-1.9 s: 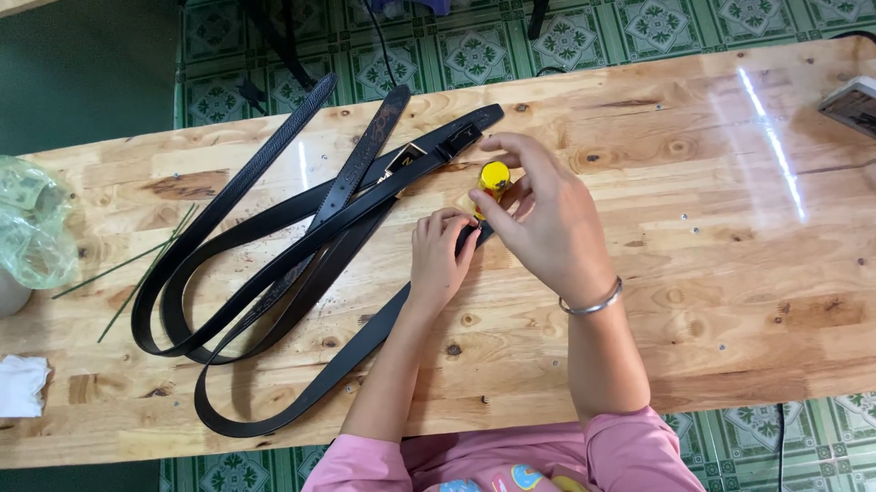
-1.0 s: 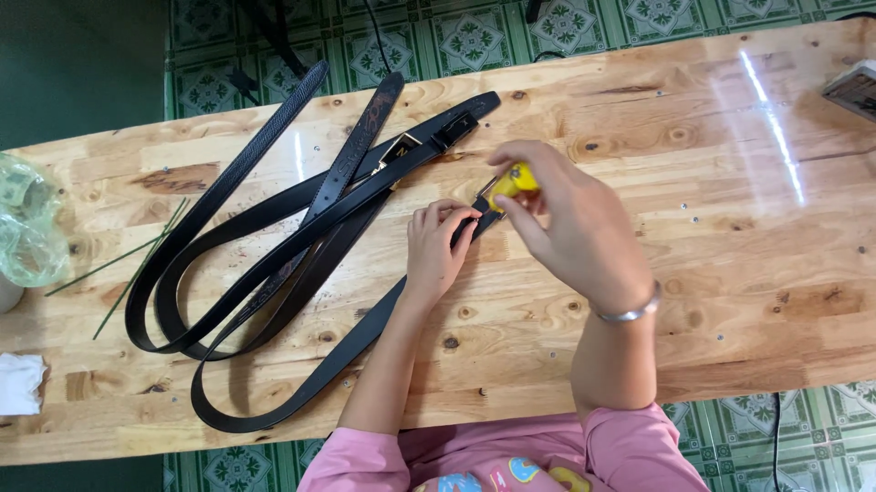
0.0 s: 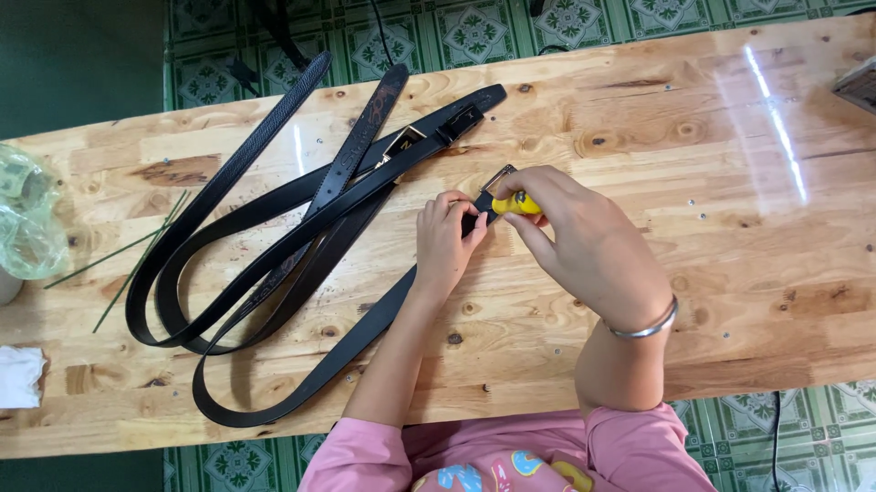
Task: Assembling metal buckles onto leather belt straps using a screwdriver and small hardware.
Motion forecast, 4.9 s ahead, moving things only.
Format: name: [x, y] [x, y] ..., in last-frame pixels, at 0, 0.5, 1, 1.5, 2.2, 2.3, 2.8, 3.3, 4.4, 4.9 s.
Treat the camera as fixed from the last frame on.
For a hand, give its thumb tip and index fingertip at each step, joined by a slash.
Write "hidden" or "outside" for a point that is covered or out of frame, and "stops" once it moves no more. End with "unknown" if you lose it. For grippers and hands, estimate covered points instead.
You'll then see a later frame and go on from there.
yellow and red screwdriver: [513, 204] [520, 200] [527, 197] [524, 198] [529, 198] [528, 197] [518, 194] [503, 209] [536, 190] [543, 189]
left hand: [484, 217]/[473, 215] [482, 218]/[482, 209] [484, 217]/[475, 211] [483, 221]/[482, 211] [471, 209]/[467, 207] [459, 205]/[459, 203] [437, 202]/[433, 181] [434, 207]/[438, 186] [473, 213]/[471, 230] [512, 231]/[480, 218]
right hand: [511, 215]/[500, 193] [518, 213]/[506, 191] [519, 210]/[511, 186] [516, 213]/[510, 188] [520, 213]/[516, 187] [519, 211]/[515, 185] [497, 211]/[492, 188] [489, 226]/[479, 202] [517, 205]/[509, 181] [525, 204]/[517, 181]

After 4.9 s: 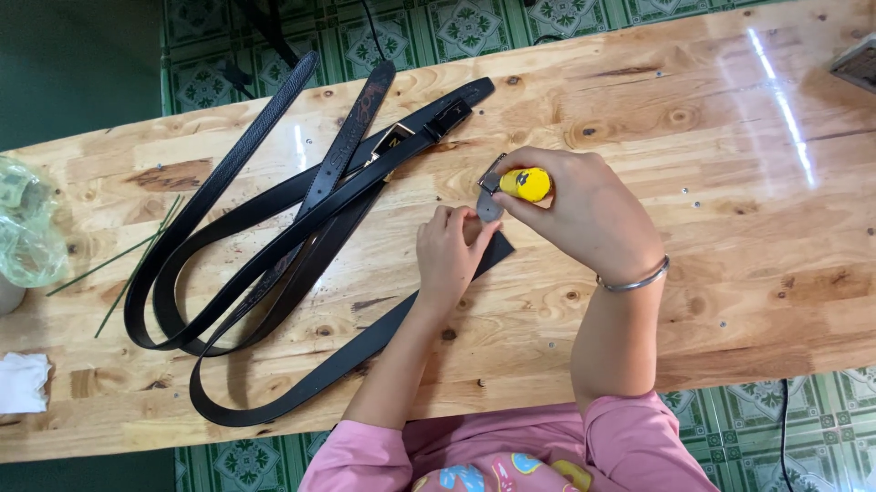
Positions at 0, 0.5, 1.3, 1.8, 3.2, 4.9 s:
yellow and red screwdriver: [523, 183] [524, 180] [526, 167] [514, 173] [516, 172] [609, 169]
metal pin buckle: [494, 172] [496, 170] [500, 163] [488, 174] [485, 175] [517, 169]
small rounded leather tab: [489, 204] [491, 194] [490, 190] [479, 189] [477, 194] [494, 192]
left hand: [501, 225]/[469, 213] [488, 214]/[484, 203] [490, 209]/[485, 201] [471, 206]/[474, 199] [472, 209]/[474, 194] unknown
right hand: [505, 199]/[497, 175] [505, 201]/[499, 176] [502, 191]/[502, 169] [494, 195]/[492, 171] [497, 193]/[493, 167] [578, 153]/[582, 129]

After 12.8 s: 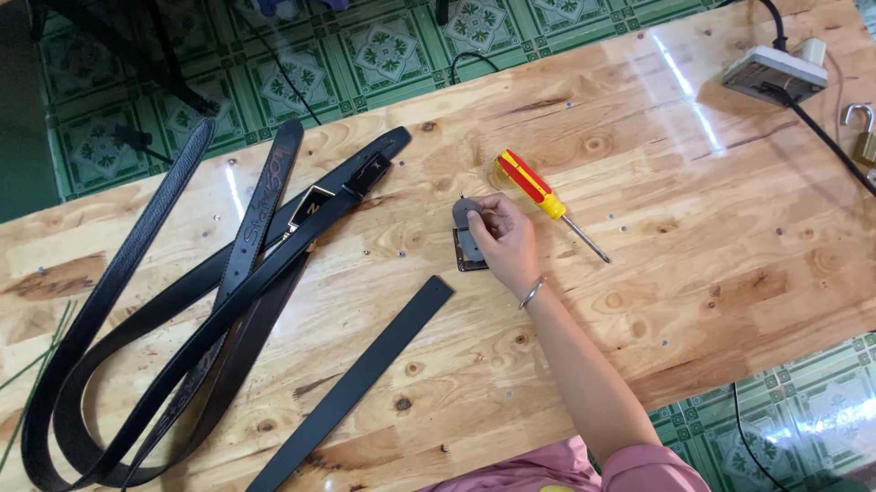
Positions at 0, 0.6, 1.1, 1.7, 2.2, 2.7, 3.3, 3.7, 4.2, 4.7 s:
metal pin buckle: [471, 250] [462, 235] [449, 257] [412, 281] [401, 290] [394, 289] [379, 287] [391, 294] [407, 311] [415, 313]
small rounded leather tab: [467, 221] [476, 212] [457, 229] [434, 242] [441, 237] [431, 238] [460, 224] [456, 206] [443, 223] [445, 246]
right hand: [471, 212]/[472, 209] [487, 200]/[482, 196] [471, 213]/[482, 220] [448, 232]/[461, 228] [456, 224]/[470, 219] [444, 237]/[447, 222] [470, 217]/[465, 210] [463, 222]/[464, 203] [460, 225]/[451, 215] [448, 232]/[453, 219]

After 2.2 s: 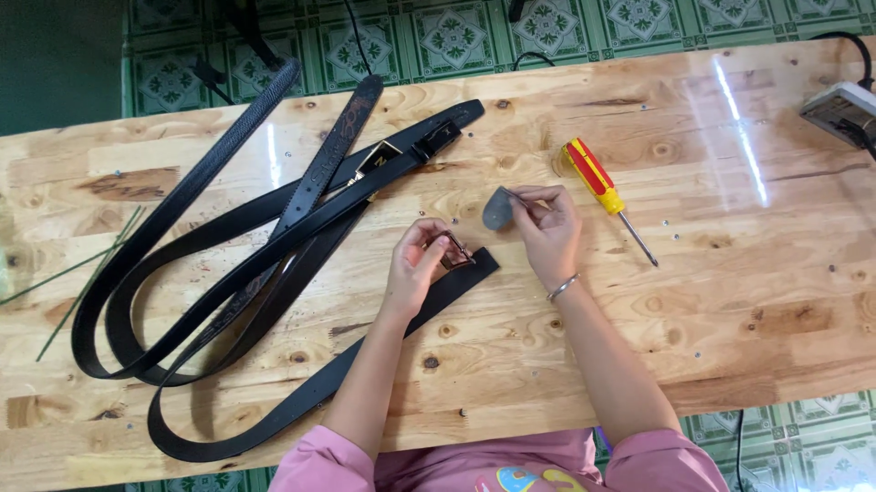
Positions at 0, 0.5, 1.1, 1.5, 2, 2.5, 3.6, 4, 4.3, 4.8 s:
metal pin buckle: [452, 251] [448, 248] [430, 245] [441, 254] [456, 272] [464, 274] [463, 268] [454, 265] stops
small rounded leather tab: [498, 209] [487, 210] [518, 201] [519, 182] [505, 195] [502, 217] [456, 243] [466, 244] [464, 247] [458, 244]
left hand: [442, 237]/[446, 229] [435, 236]/[437, 228] [438, 232]/[444, 224] [444, 235]/[451, 227] [453, 240]/[464, 230] [474, 248]/[478, 247] [466, 245]/[462, 239] [430, 243]/[424, 228] [431, 240]/[427, 227] [426, 240]/[425, 218]
right hand: [516, 199]/[531, 197] [499, 211]/[505, 197] [529, 196]/[526, 188] [523, 198]/[527, 180] [521, 199]/[514, 188] [508, 204]/[516, 192] [478, 241]/[484, 231] [477, 237]/[486, 223] [474, 236]/[472, 227] [471, 241]/[467, 228]

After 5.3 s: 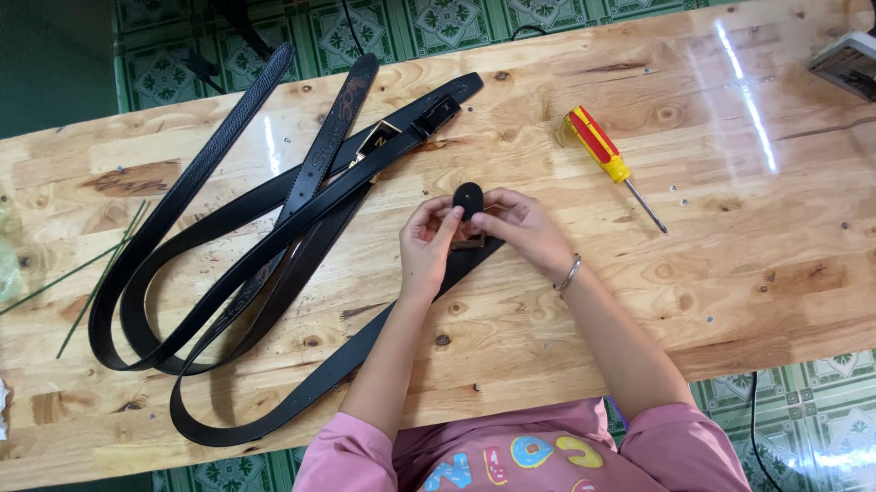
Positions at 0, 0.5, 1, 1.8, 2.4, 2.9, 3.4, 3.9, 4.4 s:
metal pin buckle: [468, 232] [494, 211] [490, 220] [466, 226] [485, 200] [483, 197] [470, 195] [480, 191] [484, 204]
small rounded leather tab: [468, 201] [511, 175] [492, 190] [472, 232] [484, 213] [477, 219] [469, 206] [477, 208] [476, 231]
left hand: [458, 210]/[457, 197] [473, 219]/[471, 200] [472, 224]/[468, 199] [456, 222]/[455, 208] [471, 220]/[459, 189] [472, 221]/[475, 207] [457, 212]/[458, 196] [455, 209]/[463, 199] [477, 226]/[460, 214]
right hand: [473, 222]/[469, 206] [517, 178]/[521, 182] [497, 193]/[498, 173] [473, 249]/[465, 228] [499, 194]/[497, 167] [502, 191]/[492, 175] [483, 235]/[474, 188] [496, 195]/[503, 161] [501, 198]/[500, 175]

